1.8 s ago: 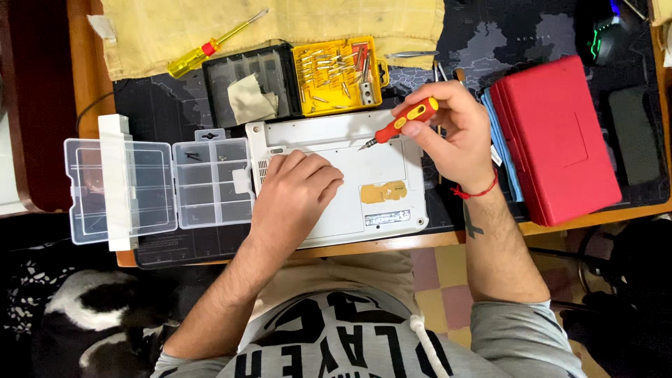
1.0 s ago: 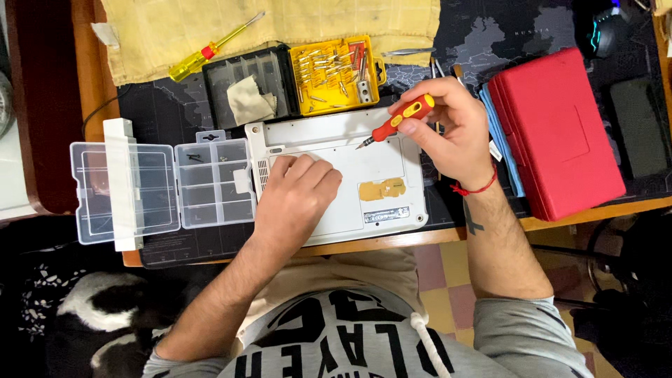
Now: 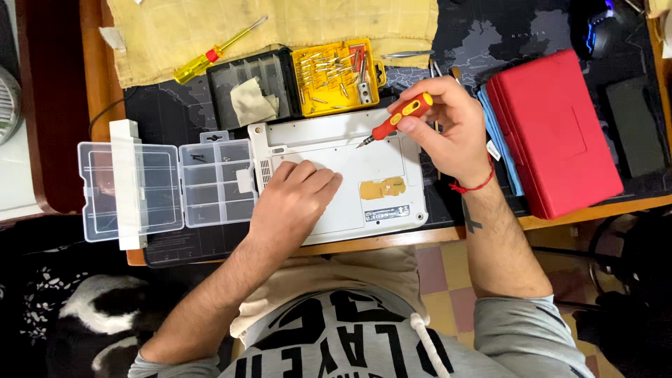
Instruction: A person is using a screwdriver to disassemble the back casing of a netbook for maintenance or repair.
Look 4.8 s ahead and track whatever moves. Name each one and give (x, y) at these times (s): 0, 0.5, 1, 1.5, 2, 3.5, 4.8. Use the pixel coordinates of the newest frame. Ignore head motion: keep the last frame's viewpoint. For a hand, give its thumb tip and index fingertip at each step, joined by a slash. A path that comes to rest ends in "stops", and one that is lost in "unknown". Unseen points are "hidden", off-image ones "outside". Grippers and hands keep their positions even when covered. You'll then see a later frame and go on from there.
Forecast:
red and yellow screwdriver: (398, 119) (396, 119) (386, 136) (372, 152) (368, 152) (338, 169) (351, 165)
left hand: (320, 182)/(331, 183) (323, 180)/(332, 182) (333, 177)/(336, 181) (333, 178)/(335, 177) (330, 181)/(331, 184) (325, 178)/(330, 183) (330, 182)/(333, 181)
right hand: (397, 121)/(403, 96) (396, 120)/(402, 97) (383, 140)/(389, 114) (368, 158)/(370, 133) (365, 160)/(365, 135) (345, 174)/(324, 161) (346, 176)/(347, 149)

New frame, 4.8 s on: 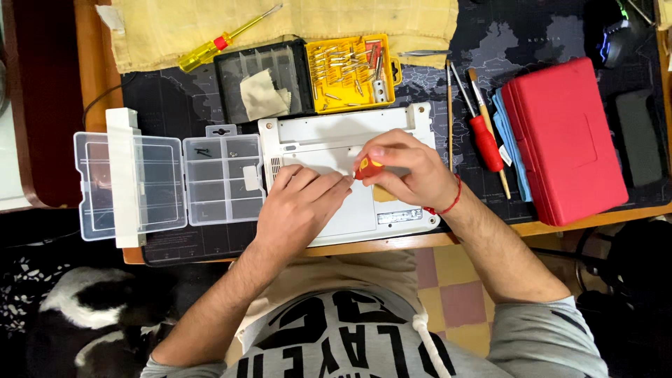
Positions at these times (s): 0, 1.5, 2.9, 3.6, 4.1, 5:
red and yellow screwdriver: (368, 168) (365, 170) (362, 176) (364, 170) (356, 171) (353, 172)
left hand: (344, 184)/(347, 183) (342, 183)/(346, 184) (346, 187)/(346, 184) (328, 187)/(334, 180) (326, 190)/(330, 186) (314, 184)/(317, 187)
right hand: (361, 178)/(366, 152) (360, 182)/(371, 166) (360, 187)/(361, 179) (367, 181)/(366, 164) (354, 172)/(344, 157) (344, 184)/(346, 168)

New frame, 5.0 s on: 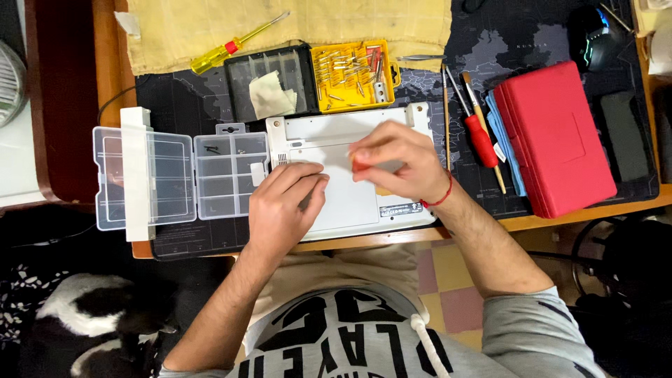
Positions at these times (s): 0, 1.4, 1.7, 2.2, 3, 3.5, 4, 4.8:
left hand: (322, 178)/(324, 180) (320, 177)/(324, 180) (319, 180)/(323, 182) (313, 191)/(318, 194) stops
right hand: (351, 175)/(354, 158) (365, 168)/(370, 151) (355, 179)/(372, 154) (359, 169)/(366, 156) (359, 178)/(358, 161) (356, 182)/(370, 162) (360, 181)/(375, 157) (362, 183)/(368, 161)

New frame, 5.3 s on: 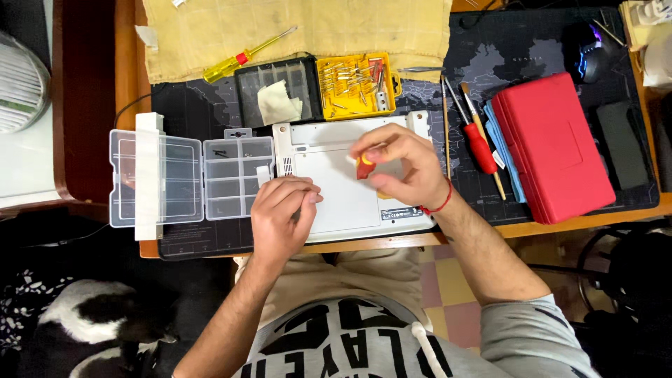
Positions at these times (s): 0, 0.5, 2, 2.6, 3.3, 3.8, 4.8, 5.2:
red and yellow screwdriver: (365, 165) (365, 167) (367, 166) (369, 164) (365, 167) (368, 163) (373, 157) (393, 137)
left hand: (312, 190)/(319, 203) (312, 190)/(319, 202) (313, 189)/(318, 202) (312, 191)/(318, 204) (312, 192)/(317, 204) (314, 191)/(318, 201) (354, 196)/(353, 182) (358, 197)/(354, 183)
right hand: (363, 181)/(365, 159) (369, 172)/(370, 165) (369, 171)/(366, 163) (357, 169)/(364, 153) (358, 173)/(360, 159) (361, 171)/(363, 153) (368, 162)/(372, 137) (390, 143)/(403, 113)

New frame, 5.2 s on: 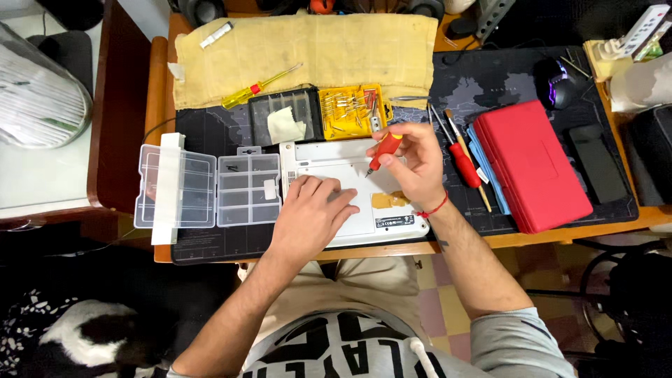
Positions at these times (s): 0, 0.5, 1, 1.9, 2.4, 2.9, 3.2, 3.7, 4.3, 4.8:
red and yellow screwdriver: (384, 151) (393, 145) (388, 149) (389, 145) (385, 149) (387, 151) (377, 156) (278, 147) (280, 160) (288, 151)
left hand: (355, 206)/(351, 194) (355, 209)/(354, 192) (352, 211)/(352, 193) (302, 182)/(306, 173) (301, 207)/(303, 199) (300, 214)/(301, 205) (287, 220)/(287, 216) (252, 212)/(263, 203) stops
right hand: (382, 157)/(392, 131) (387, 151)/(408, 113) (385, 155)/(398, 124) (386, 148)/(396, 121) (382, 152)/(391, 125) (383, 156)/(392, 123) (373, 166)/(382, 137) (274, 156)/(273, 134) (277, 170)/(273, 151) (284, 163)/(284, 143)

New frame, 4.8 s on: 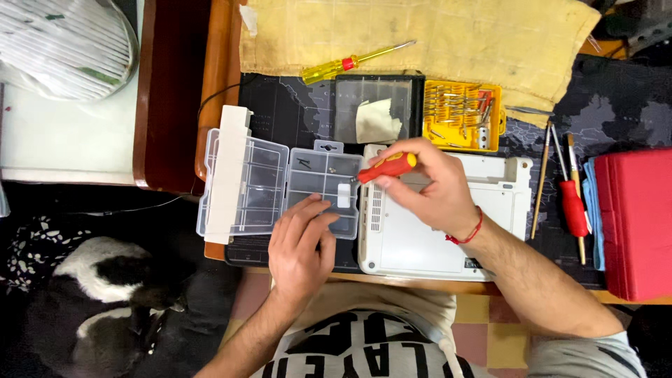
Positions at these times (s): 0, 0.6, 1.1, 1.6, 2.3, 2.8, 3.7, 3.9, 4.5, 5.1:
red and yellow screwdriver: (386, 168) (496, 175) (500, 170) (506, 168) (522, 165) (532, 162) (540, 166) (539, 168) (538, 174) (545, 176)
left hand: (319, 222)/(338, 217) (393, 209)/(403, 198) (439, 197)/(448, 181) (442, 194)/(449, 186) (429, 184)/(437, 184) (434, 186)/(440, 186) (431, 186)/(443, 189) (438, 185)/(449, 190) (445, 180)/(448, 185) (440, 177)/(443, 187)
right hand: (377, 180)/(384, 157) (494, 180)/(497, 155) (498, 176)/(502, 152) (504, 173)/(508, 150) (523, 171)/(525, 148) (533, 168)/(536, 146) (541, 171)/(547, 147) (541, 171)/(546, 150) (535, 180)/(541, 159) (541, 183)/(547, 161)

